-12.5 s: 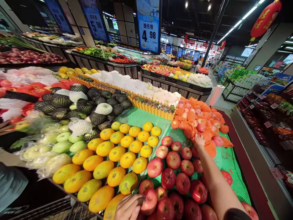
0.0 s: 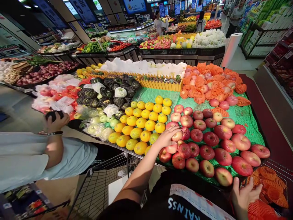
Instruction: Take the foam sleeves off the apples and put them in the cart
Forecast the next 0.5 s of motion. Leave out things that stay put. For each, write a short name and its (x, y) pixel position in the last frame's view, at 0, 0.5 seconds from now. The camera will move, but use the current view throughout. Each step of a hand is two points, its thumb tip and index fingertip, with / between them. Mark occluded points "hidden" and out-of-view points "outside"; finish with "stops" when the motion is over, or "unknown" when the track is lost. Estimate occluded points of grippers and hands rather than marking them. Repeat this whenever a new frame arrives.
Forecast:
left hand: (174, 143)/(183, 131) (176, 142)/(178, 128)

